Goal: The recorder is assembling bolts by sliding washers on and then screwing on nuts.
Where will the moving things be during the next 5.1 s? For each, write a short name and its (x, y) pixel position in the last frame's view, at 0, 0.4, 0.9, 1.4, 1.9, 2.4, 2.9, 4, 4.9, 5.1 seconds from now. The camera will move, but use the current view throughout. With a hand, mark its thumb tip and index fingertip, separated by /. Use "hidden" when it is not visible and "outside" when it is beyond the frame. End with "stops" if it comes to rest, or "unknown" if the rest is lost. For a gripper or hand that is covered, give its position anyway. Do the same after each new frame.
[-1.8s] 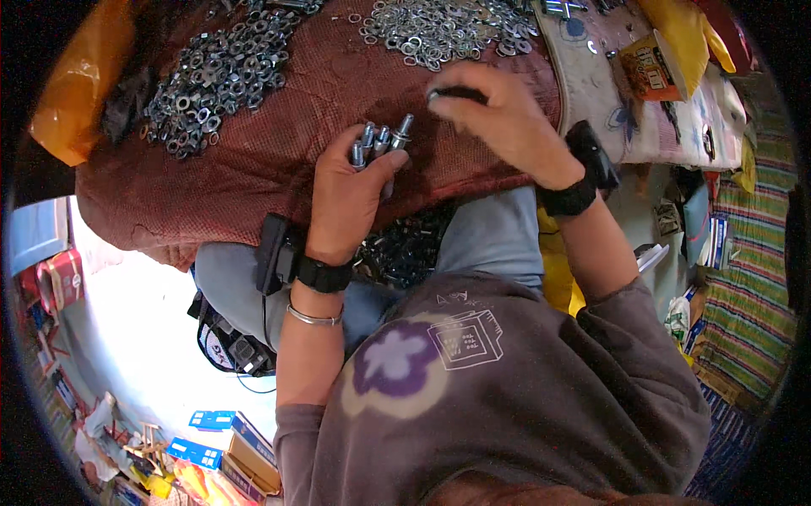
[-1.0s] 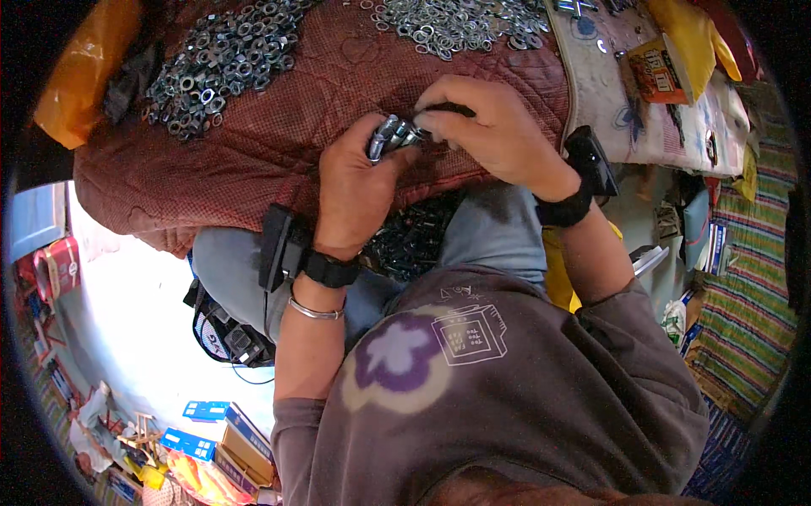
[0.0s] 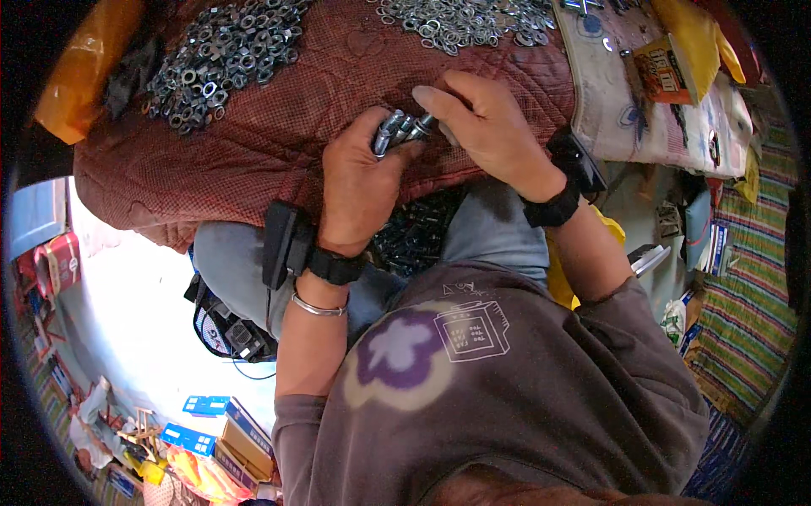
bunch of silver bolts: (397, 130) (396, 134) (390, 131) (375, 151) (343, 199) (398, 198) (406, 172) (419, 171) (421, 170) (421, 164)
silver hex nut: (428, 120) (425, 125) (423, 114) (403, 129) hidden hidden hidden hidden hidden hidden
left hand: (416, 146)/(403, 132) (414, 145)/(402, 135) (410, 149)/(398, 133) (401, 161)/(389, 152) (368, 198)/(363, 195) (430, 201)/(429, 188) (433, 179)/(428, 170) (438, 179)/(436, 171) (444, 177)/(435, 170) (443, 174)/(433, 162)
right hand: (421, 100)/(439, 115) (424, 109)/(435, 114) (446, 81)/(439, 101) (419, 128)/(408, 85) (470, 139)/(460, 119) (432, 184)/(431, 173) (515, 88)/(514, 76) (517, 66)/(518, 52) (462, 149)/(457, 140) (466, 145)/(460, 132)

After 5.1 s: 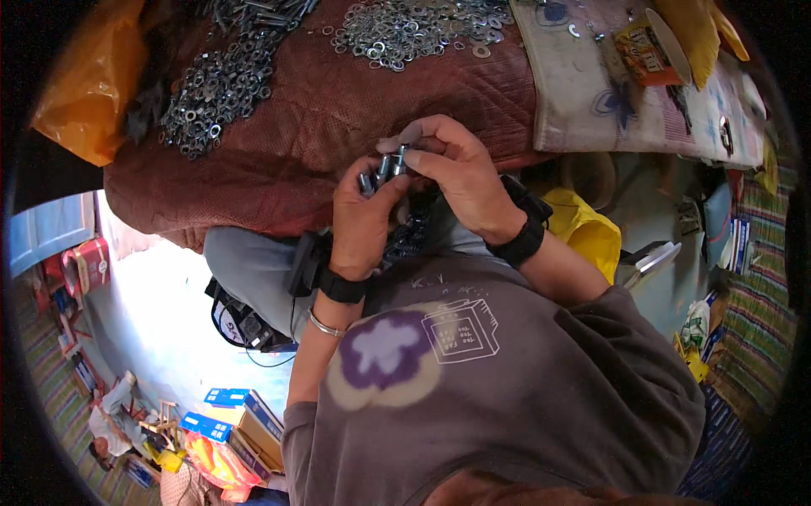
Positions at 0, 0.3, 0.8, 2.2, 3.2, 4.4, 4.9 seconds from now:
bunch of silver bolts: (383, 172) (368, 168) (363, 170) (320, 169) (334, 183) (357, 193) (390, 171)
silver hex nut: hidden hidden hidden (325, 117) (352, 156) hidden hidden
flat metal washer: (400, 156) (386, 156) (380, 158) (333, 157) hidden hidden hidden
left hand: (403, 180)/(395, 169) (389, 171)/(381, 167) (386, 173)/(378, 166) (336, 169)/(332, 164) (349, 183)/(342, 175) (378, 190)/(372, 182) (405, 178)/(400, 171)
right hand: (413, 153)/(407, 141) (449, 70)/(450, 59) (432, 81)/(433, 69) (328, 119)/(321, 106) (346, 163)/(364, 162) (384, 175)/(377, 161) (439, 121)/(443, 113)

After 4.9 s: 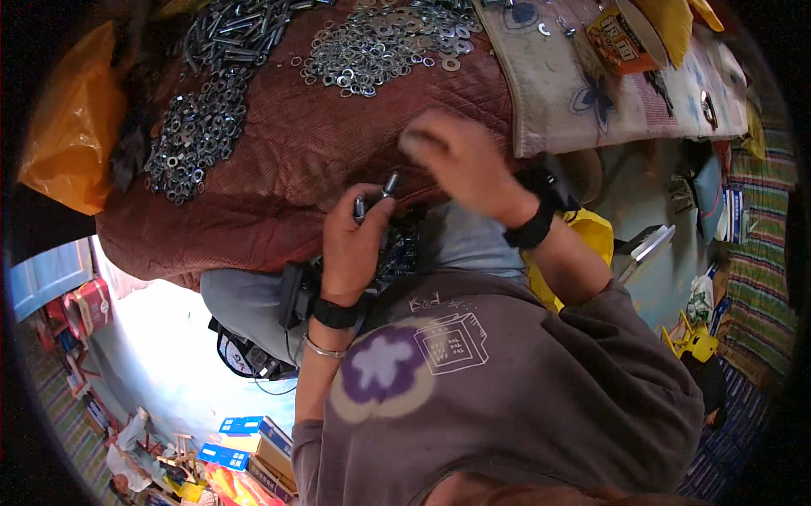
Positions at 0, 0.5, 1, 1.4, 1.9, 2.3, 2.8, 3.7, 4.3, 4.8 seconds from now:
bunch of silver bolts: (374, 197) (364, 191) (368, 195) (361, 190) (336, 173) (278, 150) (262, 148) (295, 148) (313, 157) (329, 161)
silver hex nut: hidden hidden hidden hidden hidden hidden hidden (301, 118) (334, 135) (344, 139)
flat metal washer: hidden (438, 82) (382, 188) (374, 183) (354, 165) (291, 137) (270, 134) (308, 133) (325, 145) (344, 150)
left hand: (388, 203)/(383, 196) (381, 194)/(382, 189) (384, 194)/(382, 193) (377, 193)/(375, 188) (358, 173)/(355, 165) (297, 149)/(295, 145) (275, 141)/(277, 142) (309, 144)/(304, 137) (324, 155)/(315, 147) (342, 162)/(332, 152)
right hand: (416, 142)/(419, 134) (437, 92)/(445, 76) (398, 175)/(395, 162) (428, 64)/(434, 47) (355, 148)/(360, 140) (313, 95)/(318, 92) (273, 66)/(290, 52) (304, 122)/(315, 109) (339, 124)/(350, 115) (330, 128)/(353, 141)

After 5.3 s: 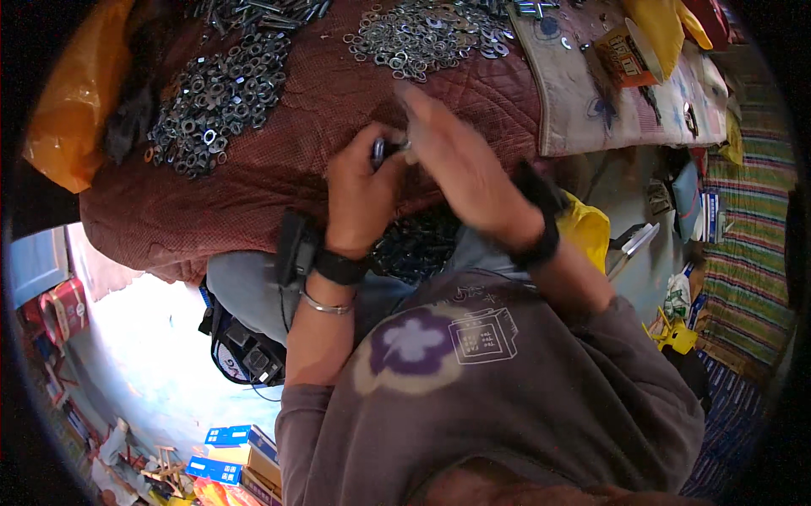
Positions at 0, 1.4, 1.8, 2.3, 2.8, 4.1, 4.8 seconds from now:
bunch of silver bolts: (383, 151) (390, 106) (399, 104) (399, 117) (392, 115) (357, 92) (354, 90)
flat metal washer: hidden (475, 47) (405, 87) hidden hidden (357, 99) (354, 97)
left hand: (409, 149)/(402, 140) (402, 110)/(411, 112) (409, 116)/(414, 114) (408, 127)/(418, 122) (395, 121)/(400, 112) (361, 102)/(367, 97) (359, 102)/(364, 96)
right hand: (421, 155)/(412, 104) (480, 45)/(481, 35) (423, 94)/(409, 83) (428, 118)/(392, 95) (412, 113)/(384, 92) (420, 5)/outside (381, 16)/(384, 8)

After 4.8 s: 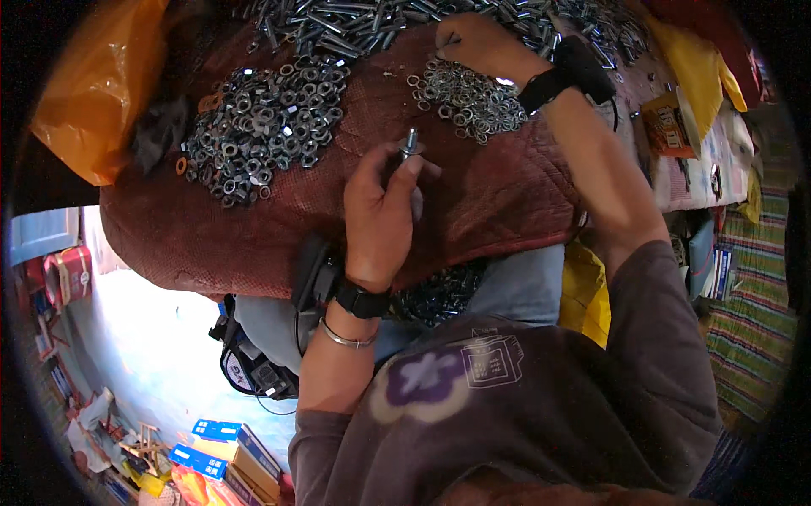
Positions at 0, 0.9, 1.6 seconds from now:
bunch of silver bolts: (411, 144) (408, 148) (347, 143)
flat metal washer: (409, 152) (408, 152) (348, 147)
left hand: (415, 160)/(419, 152) (413, 161)/(409, 146) (360, 153)/(367, 148)
right hand: (439, 55)/(442, 46) (419, 145)/(414, 134) (353, 121)/(355, 102)

